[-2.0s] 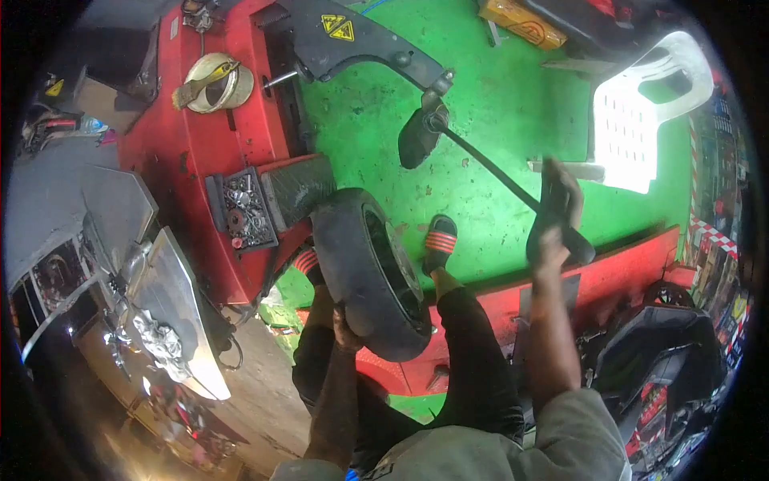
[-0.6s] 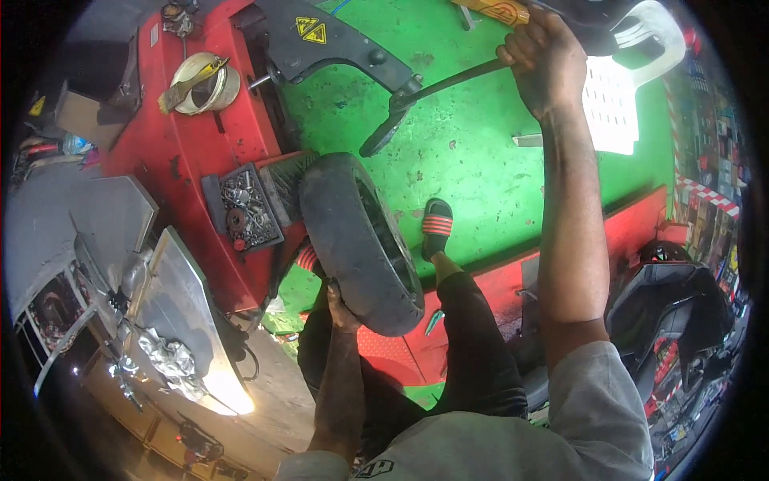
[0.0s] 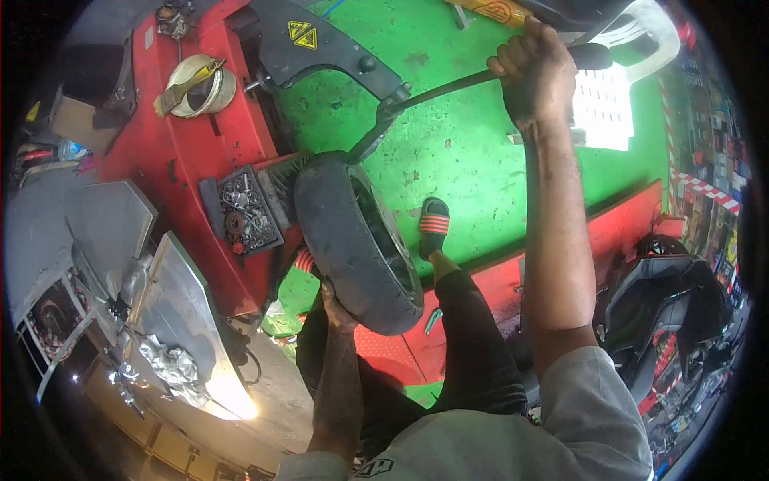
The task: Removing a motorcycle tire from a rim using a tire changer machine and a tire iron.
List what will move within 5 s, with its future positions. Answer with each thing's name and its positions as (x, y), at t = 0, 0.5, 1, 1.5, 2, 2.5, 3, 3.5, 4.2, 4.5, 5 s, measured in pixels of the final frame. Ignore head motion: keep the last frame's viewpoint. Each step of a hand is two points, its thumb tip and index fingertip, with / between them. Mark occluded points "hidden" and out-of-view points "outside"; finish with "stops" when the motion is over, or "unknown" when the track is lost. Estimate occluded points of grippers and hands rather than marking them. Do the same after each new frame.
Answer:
motorcycle wheel with black tire: (358, 243) (357, 246) (354, 245) (352, 244) (353, 244) (349, 244) (343, 240) (333, 240) (340, 241) (350, 240) (356, 231)
bead breaker lever with steel blade: (466, 82) (450, 99) (445, 97) (440, 105) (437, 107) (434, 115) (426, 147) (426, 147) (426, 147) (426, 147) (458, 142)
left hand: (321, 283)/(340, 259) (320, 287)/(340, 259) (314, 285)/(335, 264) (310, 285)/(329, 261) (312, 281)/(331, 262) (306, 283)/(326, 260) (306, 282)/(329, 260) (307, 285)/(328, 265) (310, 257)/(299, 247) (341, 249)/(298, 236) (358, 255)/(312, 242)
right hand: (534, 25)/(534, 46) (479, 44)/(486, 78) (479, 57)/(482, 88) (477, 59)/(485, 88) (483, 60)/(488, 85) (474, 72)/(476, 97) (376, 268)/(386, 238) (376, 275)/(374, 250) (371, 270)/(373, 247) (369, 268)/(375, 242) (498, 141)/(494, 167)

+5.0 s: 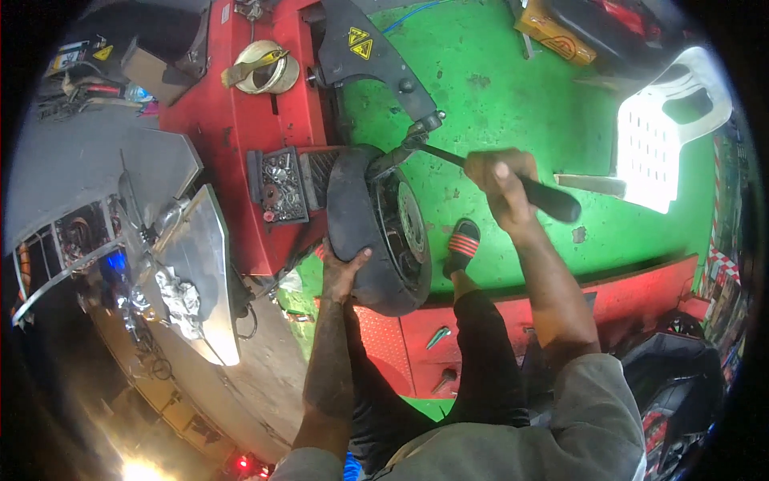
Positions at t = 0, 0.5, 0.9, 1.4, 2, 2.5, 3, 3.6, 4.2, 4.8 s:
motorcycle wheel with black tire: (376, 230) (382, 215) (395, 252) (411, 273) (393, 259) (373, 238) stops
bead breaker lever with steel blade: (459, 161) (444, 186) (468, 163) (490, 148) (513, 100) (514, 82) (500, 91) (487, 103) (478, 111) (473, 104)
left hand: (371, 251)/(335, 230) (391, 261)/(355, 234) (354, 259)/(364, 253) (378, 270)/(399, 268) (347, 296)/(375, 281) (332, 281)/(358, 260) (329, 273)/(352, 253) (323, 270)/(347, 251) (321, 277)/(344, 258) (321, 274)/(344, 257)
right hand: (499, 166)/(500, 193) (474, 249)/(485, 250) (534, 203)/(529, 225) (557, 176)/(549, 205) (557, 77)/(559, 111) (556, 36)/(559, 62) (546, 45)/(552, 70) (541, 52)/(543, 79) (535, 67)/(521, 82) (489, 61)/(495, 83)

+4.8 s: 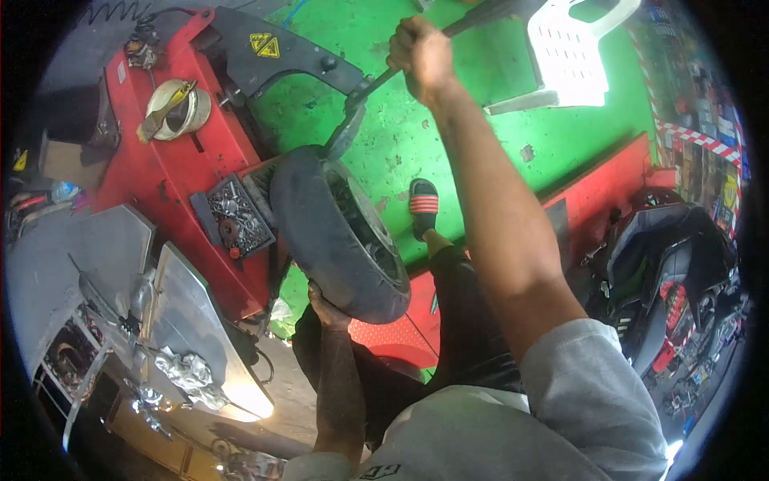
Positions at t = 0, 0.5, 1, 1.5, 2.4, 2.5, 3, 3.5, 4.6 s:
motorcycle wheel with black tire: (340, 234) (339, 235) (335, 236) (337, 233) (336, 240) (336, 239) (335, 236) (318, 236) (329, 235)
bead breaker lever with steel blade: (399, 67) (396, 68) (381, 82) (395, 64) (394, 96) (397, 94) (385, 113) (326, 154) (326, 154)
right hand: (402, 22)/(415, 40) (412, 37)/(419, 56) (398, 47)/(409, 71) (403, 47)/(404, 70) (376, 80)/(371, 106) (377, 77)/(371, 101) (356, 95)/(350, 118) (347, 284)/(354, 245) (341, 282)/(355, 236)

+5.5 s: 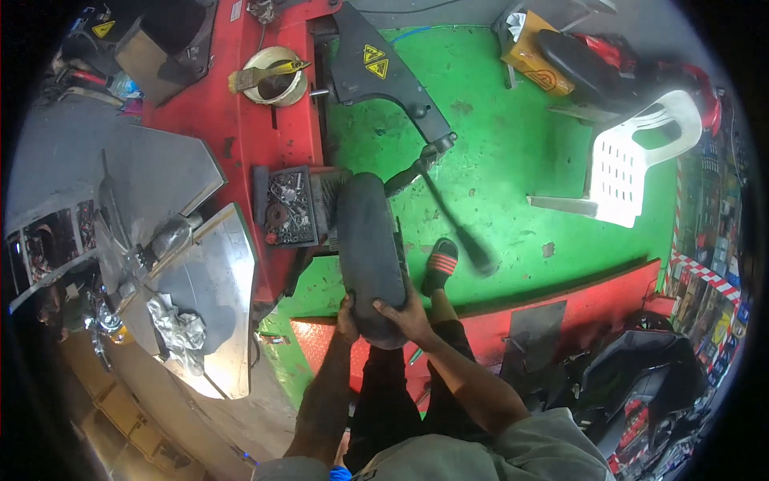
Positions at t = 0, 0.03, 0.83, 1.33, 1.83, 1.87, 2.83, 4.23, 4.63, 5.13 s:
motorcycle wheel with black tire: (371, 257) (371, 260) (397, 248) (396, 364) hidden hidden hidden (111, 311) (117, 477) hidden
crumpled white rag: (178, 329) (178, 329) (178, 329) (178, 329) (178, 329) (183, 332) hidden (423, 392) outside hidden
left hand: (345, 293)/(356, 278) (346, 294)/(358, 281) (418, 284)/(380, 257) (430, 421)/(354, 355) unknown
right hand: (375, 303)/(396, 270) (377, 303)/(396, 271) (418, 249)/(414, 251) (462, 359)/(437, 332) unknown

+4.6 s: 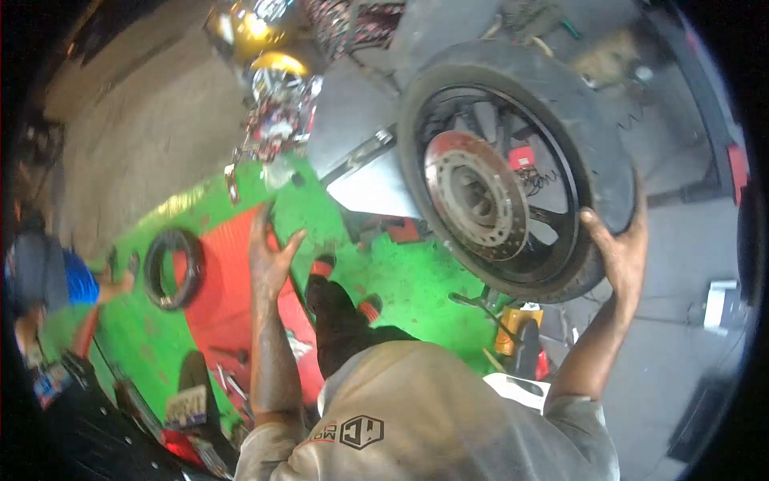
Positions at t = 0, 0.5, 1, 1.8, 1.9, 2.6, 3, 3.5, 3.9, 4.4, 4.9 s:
motorcycle wheel with black tire: (511, 174) (540, 145) (548, 143) (512, 165) (511, 162) (529, 123) (542, 117) (548, 141) (532, 157) (515, 166) (501, 161)
left hand: (305, 234)/(271, 200) (498, 104)/(552, 69) (496, 96)/(564, 67) (393, 68)/(426, 80) (409, 48)/(434, 67) (522, 41)/(520, 32) (517, 97)/(595, 94) (529, 114)/(601, 114) (455, 116)/(558, 101) (435, 116)/(474, 85) (504, 134)/(555, 111)
right hand: (581, 215)/(630, 162) (584, 226)/(628, 177) (573, 252)/(628, 207) (551, 295)/(596, 272) (542, 305)/(586, 290) (554, 277)/(615, 247) (573, 200)/(623, 147) (572, 222)/(626, 173) (509, 285)/(596, 214) (535, 281)/(571, 247) (501, 345)/(592, 283)

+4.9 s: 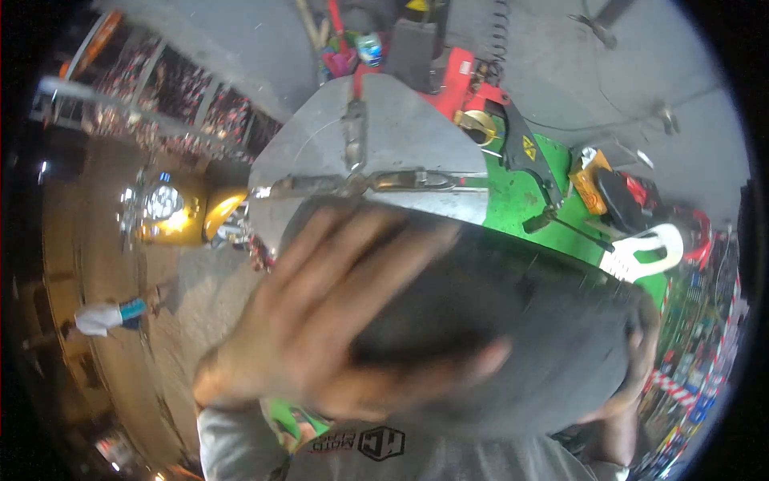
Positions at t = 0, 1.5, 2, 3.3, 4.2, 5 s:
motorcycle wheel with black tire: (463, 319) (487, 211) (492, 287) (487, 310) (498, 337) (477, 237)
left hand: (436, 410)/(471, 287) (624, 228)/(547, 101) (551, 223)/(470, 73) (444, 262)/(437, 80) (451, 287)/(496, 103) (295, 205)/(334, 173)
right hand: (561, 414)/(633, 318) (651, 258)/(704, 189) (586, 322)/(659, 211) (556, 339)/(628, 193) (562, 368)/(654, 207) (572, 350)/(658, 234)

